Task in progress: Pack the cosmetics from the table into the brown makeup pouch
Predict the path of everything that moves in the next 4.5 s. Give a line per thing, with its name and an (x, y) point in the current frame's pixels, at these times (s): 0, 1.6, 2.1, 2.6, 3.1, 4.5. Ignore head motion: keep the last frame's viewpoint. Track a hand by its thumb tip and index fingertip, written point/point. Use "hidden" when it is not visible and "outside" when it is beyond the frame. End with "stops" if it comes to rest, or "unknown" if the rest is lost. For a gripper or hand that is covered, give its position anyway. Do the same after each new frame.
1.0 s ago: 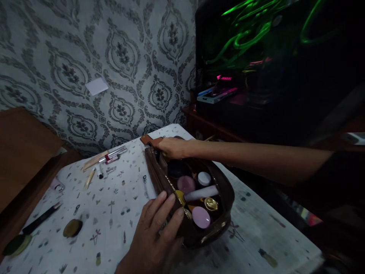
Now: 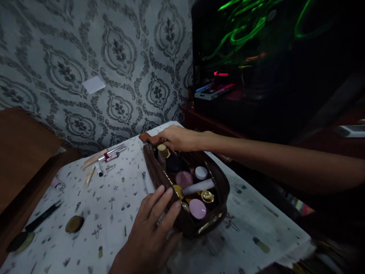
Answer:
small round brown jar: (75, 225) (75, 225) (82, 227) (90, 231) (100, 234) (116, 232)
left hand: (173, 225)/(179, 206) (174, 233)/(174, 205) (92, 209)/(84, 199) (86, 218)/(87, 209) (96, 207)/(115, 195) (94, 194)/(113, 192)

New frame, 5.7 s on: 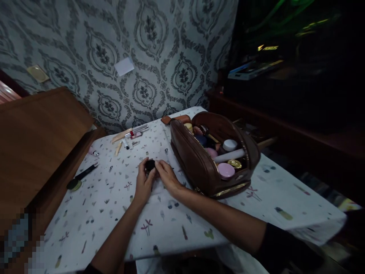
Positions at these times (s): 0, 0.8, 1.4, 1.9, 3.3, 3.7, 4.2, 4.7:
small round brown jar: (150, 165) (143, 180) (165, 156) (209, 140) hidden hidden (198, 130) (198, 130)
left hand: (154, 168)/(149, 158) (132, 161)/(147, 159) (144, 146)/(165, 141) (193, 150)/(193, 132) (186, 159)/(194, 152) (186, 159)/(194, 151) (187, 160)/(195, 148) (188, 161)/(195, 146)
right hand: (153, 161)/(151, 165) (143, 189)/(141, 174) (165, 166)/(159, 151) (208, 146)/(201, 139) (196, 136)/(195, 130) (199, 132)/(193, 127) (217, 126)/(209, 127) (245, 181)/(233, 175)

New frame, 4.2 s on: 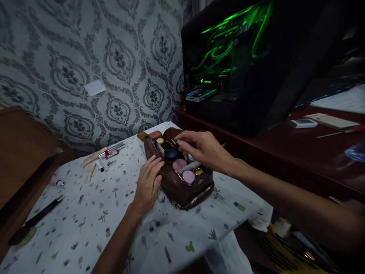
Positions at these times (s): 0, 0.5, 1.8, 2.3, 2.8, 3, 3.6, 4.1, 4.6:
round jar with dark green lid: (23, 235) (23, 235) (23, 235) (23, 235) (20, 233) (20, 232) (56, 210) (89, 200) (127, 191)
left hand: (160, 175)/(165, 163) (161, 176)/(166, 161) (161, 177)/(163, 161) (56, 217)/(44, 210) (12, 233)/(6, 230) (21, 231)/(12, 230) (49, 215)/(44, 214) (70, 196)/(79, 196) (109, 194)/(116, 188)
right hand: (178, 142)/(173, 143) (201, 187)/(192, 184) unknown

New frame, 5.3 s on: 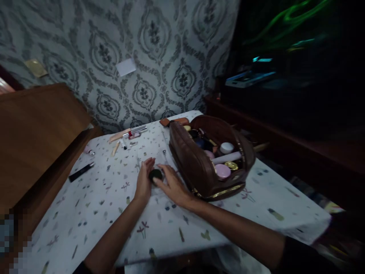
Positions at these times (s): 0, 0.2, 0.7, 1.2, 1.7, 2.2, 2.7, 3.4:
round jar with dark green lid: (156, 176) (157, 178) (156, 181) (184, 149) (210, 135) hidden hidden hidden
left hand: (142, 159)/(152, 158) (141, 159)/(152, 159) (143, 153)/(157, 156) (163, 139)/(185, 136) (207, 174)/(215, 160) (201, 178)/(212, 158) (199, 178)/(212, 158) (198, 176)/(210, 159)
right hand: (155, 178)/(155, 168) (155, 187)/(152, 172) (152, 191)/(151, 176) (178, 158)/(177, 143) (209, 142)/(205, 132) (213, 148)/(207, 146) (209, 149)/(208, 144) (198, 139)/(196, 132)

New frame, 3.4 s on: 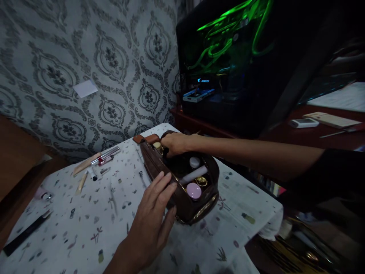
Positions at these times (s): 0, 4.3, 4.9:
left hand: (171, 206)/(178, 185) (109, 199)/(116, 194) (93, 181)/(88, 177)

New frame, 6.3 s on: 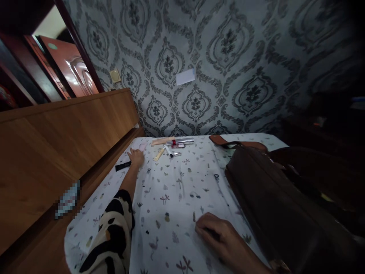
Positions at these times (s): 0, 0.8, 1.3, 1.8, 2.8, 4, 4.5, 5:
pink cosmetic tube: (131, 154) (146, 161) (154, 170) (174, 183) (218, 210) (247, 263) (245, 239) (260, 242)
left hand: (143, 154)/(139, 150) (142, 165)/(139, 161) (148, 174)/(149, 170) (168, 189)/(169, 177) (197, 211)/(200, 198) unknown
right hand: (198, 226)/(199, 237) (199, 228)/(197, 237) (199, 230)/(196, 237) (203, 224)/(199, 229) (214, 212)/(213, 191) (207, 230)/outside (209, 249)/(213, 231) (215, 246)/(217, 234)

